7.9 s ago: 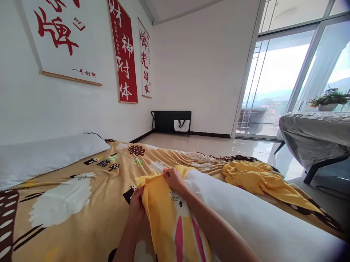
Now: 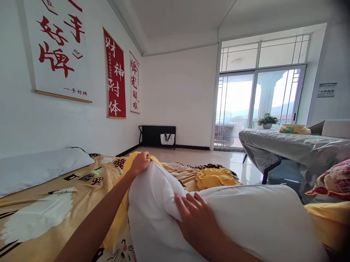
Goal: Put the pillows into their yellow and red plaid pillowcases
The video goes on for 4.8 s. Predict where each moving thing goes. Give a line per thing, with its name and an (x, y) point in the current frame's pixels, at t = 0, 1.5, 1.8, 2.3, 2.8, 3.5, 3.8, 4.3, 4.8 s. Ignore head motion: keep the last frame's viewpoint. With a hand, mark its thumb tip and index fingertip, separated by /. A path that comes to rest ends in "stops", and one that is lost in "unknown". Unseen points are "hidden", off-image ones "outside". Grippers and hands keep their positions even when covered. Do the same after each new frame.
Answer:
yellow bunny-print pillowcase: (123, 200) (128, 183) (140, 177) (145, 178) (150, 186) (159, 199) (157, 197) (154, 196) (152, 200)
white pillow: (213, 222) (228, 210) (234, 207) (235, 208) (237, 203) (242, 213) (241, 214) (231, 211) (227, 210)
left hand: (148, 158)/(150, 161) (147, 167)/(151, 163) (173, 172)/(175, 170) (170, 178)/(173, 175) (183, 200)/(186, 195) (133, 168)/(133, 171) (125, 159)/(124, 157) (133, 158)/(132, 160) (143, 179)/(145, 171)
right hand: (179, 212)/(171, 195) (169, 198)/(162, 182) (171, 195)/(168, 188) (186, 190)/(179, 183) (168, 161)/(173, 168) (193, 159)/(193, 166) (194, 159)/(195, 167) (190, 158)/(192, 166) (189, 162)/(192, 171)

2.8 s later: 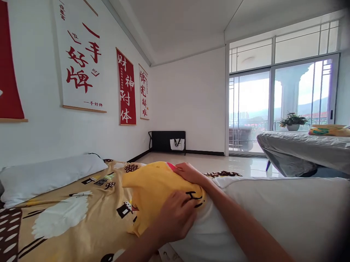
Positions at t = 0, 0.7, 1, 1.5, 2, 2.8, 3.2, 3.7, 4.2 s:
yellow bunny-print pillowcase: (156, 193) (164, 207) (162, 204) (159, 203) (158, 208) (149, 223) (146, 230) (152, 226) (153, 218)
white pillow: (252, 218) (258, 231) (256, 231) (244, 227) (239, 225) (234, 227) (232, 227) (235, 230) (234, 226)
left hand: (189, 210)/(193, 205) (139, 175)/(140, 177) (132, 166)/(131, 164) (139, 164)/(138, 166) (149, 186)/(151, 177) (132, 189)/(127, 198) (138, 189)/(133, 196) (147, 187)/(144, 193) (117, 199)/(126, 188)
right hand: (175, 167)/(180, 175) (199, 167)/(200, 174) (200, 166)/(202, 175) (196, 165)/(199, 174) (195, 170)/(200, 179) (154, 193)/(156, 204) (176, 202)/(175, 216) (158, 191)/(159, 184) (163, 180)/(177, 188)

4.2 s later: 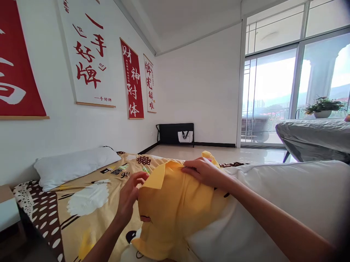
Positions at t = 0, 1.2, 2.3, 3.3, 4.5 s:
yellow bunny-print pillowcase: (175, 202) (173, 197) (179, 190) (172, 192) (166, 198)
white pillow: (260, 211) (270, 214) (265, 215) (269, 215) (253, 215)
left hand: (141, 184)/(146, 176) (147, 176)/(144, 179) (161, 160)/(156, 163) (152, 173)/(151, 169) (141, 171)/(140, 170)
right hand: (182, 168)/(195, 176) (187, 153)/(190, 161) (211, 146)/(215, 154) (210, 152)/(220, 161) (192, 159)/(192, 155)

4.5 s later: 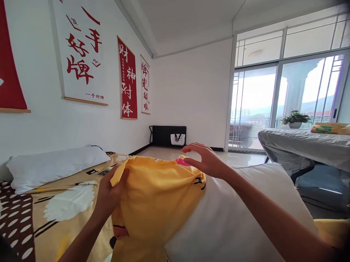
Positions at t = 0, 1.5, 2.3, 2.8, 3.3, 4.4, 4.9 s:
yellow bunny-print pillowcase: (153, 200) (147, 196) (145, 206) (147, 225) (153, 214) (149, 225) (150, 217)
white pillow: (232, 215) (229, 215) (216, 215) stops
left hand: (130, 172)/(129, 172) (116, 162)/(117, 164) (141, 163)/(138, 170) (128, 221)/(126, 230) (131, 195)/(131, 198) unknown
right hand: (181, 161)/(181, 157) (157, 157)/(163, 164) (170, 170)/(167, 158) (190, 252)/(182, 239) (190, 245)/(194, 248) (194, 229)/(204, 238) (143, 216)/(141, 222)

